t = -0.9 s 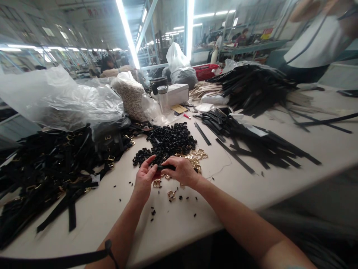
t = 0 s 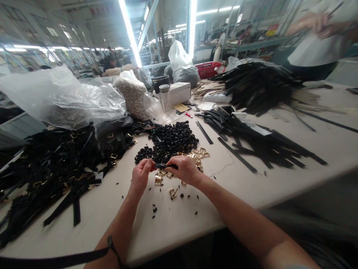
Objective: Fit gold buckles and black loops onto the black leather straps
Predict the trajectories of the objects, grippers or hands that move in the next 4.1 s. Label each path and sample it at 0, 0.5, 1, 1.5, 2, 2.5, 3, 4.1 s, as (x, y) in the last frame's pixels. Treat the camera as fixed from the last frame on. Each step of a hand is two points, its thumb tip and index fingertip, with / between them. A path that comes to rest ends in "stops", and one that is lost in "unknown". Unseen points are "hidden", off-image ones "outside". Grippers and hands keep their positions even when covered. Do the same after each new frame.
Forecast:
small black loop: hidden hidden hidden hidden (141, 159) (153, 162) (161, 164) (162, 167)
left hand: (151, 160)/(153, 165) (159, 164)/(155, 158) (161, 165)/(157, 157) (136, 159)/(135, 159) (140, 160)/(142, 160) (152, 160)/(151, 162) (159, 164)/(157, 166) (163, 167)/(160, 169)

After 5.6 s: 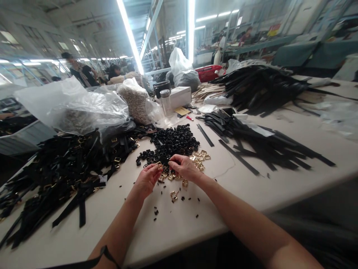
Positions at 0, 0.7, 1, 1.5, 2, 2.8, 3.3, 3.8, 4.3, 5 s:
black leather strap: (175, 167) (171, 166) (173, 167) (173, 178) (177, 184) (185, 190) (179, 184) (175, 179) (170, 175) (168, 178)
gold buckle: (161, 167) (164, 171) (166, 172) (157, 168) (159, 167) (162, 168) (161, 174) (161, 177) (166, 173) (162, 175)
left hand: (159, 165)/(157, 166) (166, 171)/(164, 173) (167, 173)/(166, 171) (160, 169)/(156, 167) (159, 169)/(155, 167) (159, 166)/(159, 161) (158, 174)/(164, 169) (156, 177)/(162, 173) (164, 173)/(163, 171) (163, 175)/(161, 171)
right hand: (169, 163)/(170, 166) (165, 169)/(165, 169) (167, 169)/(167, 170) (164, 173)/(167, 177) (166, 170)/(165, 175) (162, 169)/(161, 173) unknown

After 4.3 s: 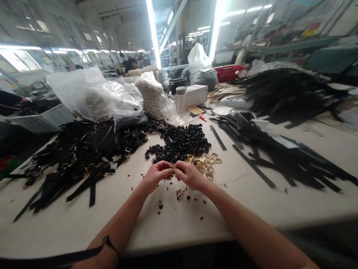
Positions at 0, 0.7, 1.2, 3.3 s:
black leather strap: (178, 173) (175, 175) (168, 168) (169, 168)

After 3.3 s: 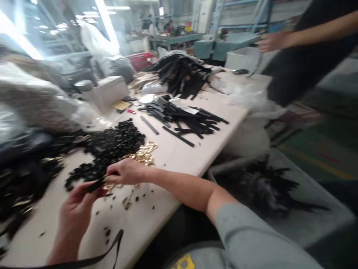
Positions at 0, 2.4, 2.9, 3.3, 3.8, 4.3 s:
black leather strap: (97, 185) hidden hidden hidden (101, 142) (105, 150)
gold buckle: (106, 181) hidden hidden hidden (116, 164) (120, 167)

